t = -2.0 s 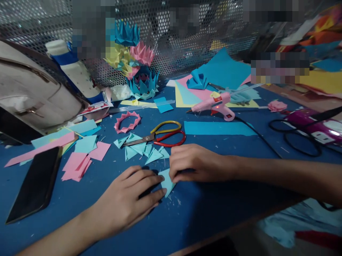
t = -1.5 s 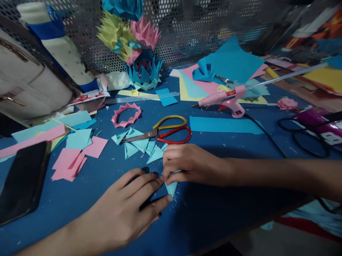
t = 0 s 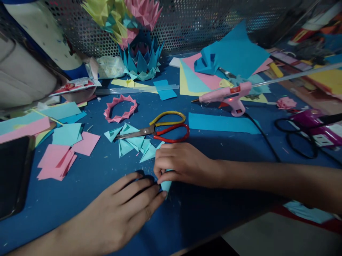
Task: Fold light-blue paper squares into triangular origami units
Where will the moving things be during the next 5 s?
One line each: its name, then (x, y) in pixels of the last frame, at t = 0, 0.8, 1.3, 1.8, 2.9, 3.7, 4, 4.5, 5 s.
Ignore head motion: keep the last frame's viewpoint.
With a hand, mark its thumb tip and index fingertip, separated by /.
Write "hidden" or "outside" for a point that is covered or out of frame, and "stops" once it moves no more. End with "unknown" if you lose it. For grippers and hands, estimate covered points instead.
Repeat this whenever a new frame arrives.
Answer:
left hand: (149, 212)/(167, 196) (150, 211)/(167, 195) (151, 210)/(168, 196) (159, 206)/(169, 203) (156, 213)/(169, 197) (154, 225)/(168, 207) (152, 226)/(166, 203) (154, 218)/(168, 199) (154, 220)/(169, 201)

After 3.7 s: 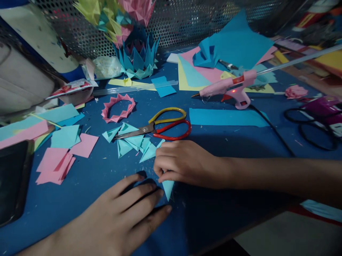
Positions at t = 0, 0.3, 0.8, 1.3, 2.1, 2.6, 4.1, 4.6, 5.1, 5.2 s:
light-blue folded paper square: (168, 186) (168, 186) (168, 184) (169, 185) (169, 177) (170, 176) (168, 187) (166, 181) (163, 179) (163, 179)
left hand: (156, 229)/(171, 209) (153, 231)/(168, 205) (156, 222)/(170, 201) (156, 224)/(172, 203) (158, 219)/(171, 200) (160, 219)/(171, 201) (146, 213)/(165, 197) (151, 211)/(169, 198) (155, 212)/(175, 196) (155, 212)/(175, 195)
right hand: (155, 181)/(162, 175) (155, 182)/(162, 176) (155, 183)/(163, 175) (154, 180)/(161, 176) (186, 186)/(176, 182) (191, 164)/(190, 166) (172, 177)/(167, 179) (177, 179)/(172, 178) (164, 181)/(169, 176) (163, 181)/(168, 175)

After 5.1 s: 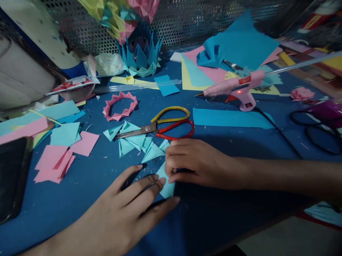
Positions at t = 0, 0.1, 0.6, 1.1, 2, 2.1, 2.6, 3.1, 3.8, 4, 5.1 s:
left hand: (157, 215)/(178, 198) (157, 214)/(178, 198) (157, 213)/(175, 194) (159, 215)/(175, 202) (159, 219)/(176, 202) (160, 221)/(176, 204) (158, 219)/(174, 198) (157, 223)/(175, 204) (159, 221)/(175, 203) (156, 221)/(175, 204) (160, 219)/(173, 195)
right hand: (168, 183)/(172, 177) (166, 183)/(171, 176) (165, 182)/(172, 175) (165, 180)/(172, 174) (166, 182)/(171, 174) (166, 182)/(172, 174) (164, 183)/(169, 173) (180, 191)/(175, 191) (185, 175)/(174, 172) (181, 180)/(170, 172) (168, 173)/(171, 171)

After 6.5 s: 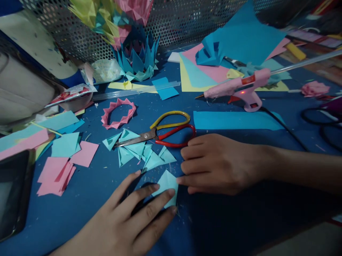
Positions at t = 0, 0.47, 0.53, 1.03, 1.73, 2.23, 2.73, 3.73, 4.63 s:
light-blue folded paper square: (167, 188) (169, 193) (169, 193) (171, 197) (168, 194) (168, 192) stops
left hand: (162, 231)/(177, 210) (149, 230)/(166, 206) (151, 230)/(167, 207) (163, 200)/(167, 201) (144, 253)/(157, 219) (146, 255)/(162, 215) (146, 254)/(168, 213) (148, 252)/(170, 213) outside/(172, 214)
right hand: (187, 191)/(187, 182) (194, 223)/(179, 203) (195, 224)/(178, 203) (197, 228)/(178, 210) (197, 226)/(180, 208) (195, 220)/(181, 205) (195, 220)/(179, 205) (195, 219)/(179, 204) (196, 220)/(182, 205)

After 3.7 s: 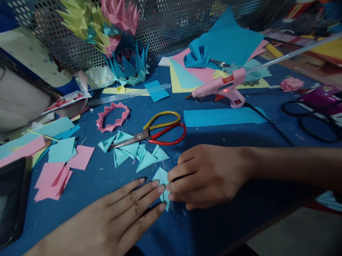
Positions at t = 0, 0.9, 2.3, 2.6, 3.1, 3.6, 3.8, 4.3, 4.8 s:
left hand: (144, 244)/(164, 207) outside/(166, 208) outside/(165, 202) outside/(165, 200) outside/(171, 211) (142, 255)/(164, 212) outside/(162, 209) (146, 248)/(165, 208) (139, 252)/(161, 221)

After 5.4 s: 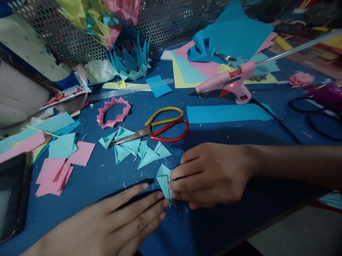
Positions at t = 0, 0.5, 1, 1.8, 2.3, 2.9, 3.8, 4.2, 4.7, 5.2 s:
left hand: (143, 246)/(165, 218) outside/(167, 220) outside/(168, 217) outside/(168, 215) outside/(170, 208) outside/(173, 212) (159, 246)/(172, 209) outside/(174, 210) (158, 253)/(177, 223) outside/(178, 216)
right hand: (189, 209)/(175, 197) (168, 183)/(163, 170) (164, 179)/(171, 174) (165, 179)/(170, 174) (164, 179)/(170, 174) (165, 179)/(168, 176) (167, 171)/(156, 174) (176, 193)/(172, 184) (180, 183)/(173, 176) (168, 180)/(162, 164)

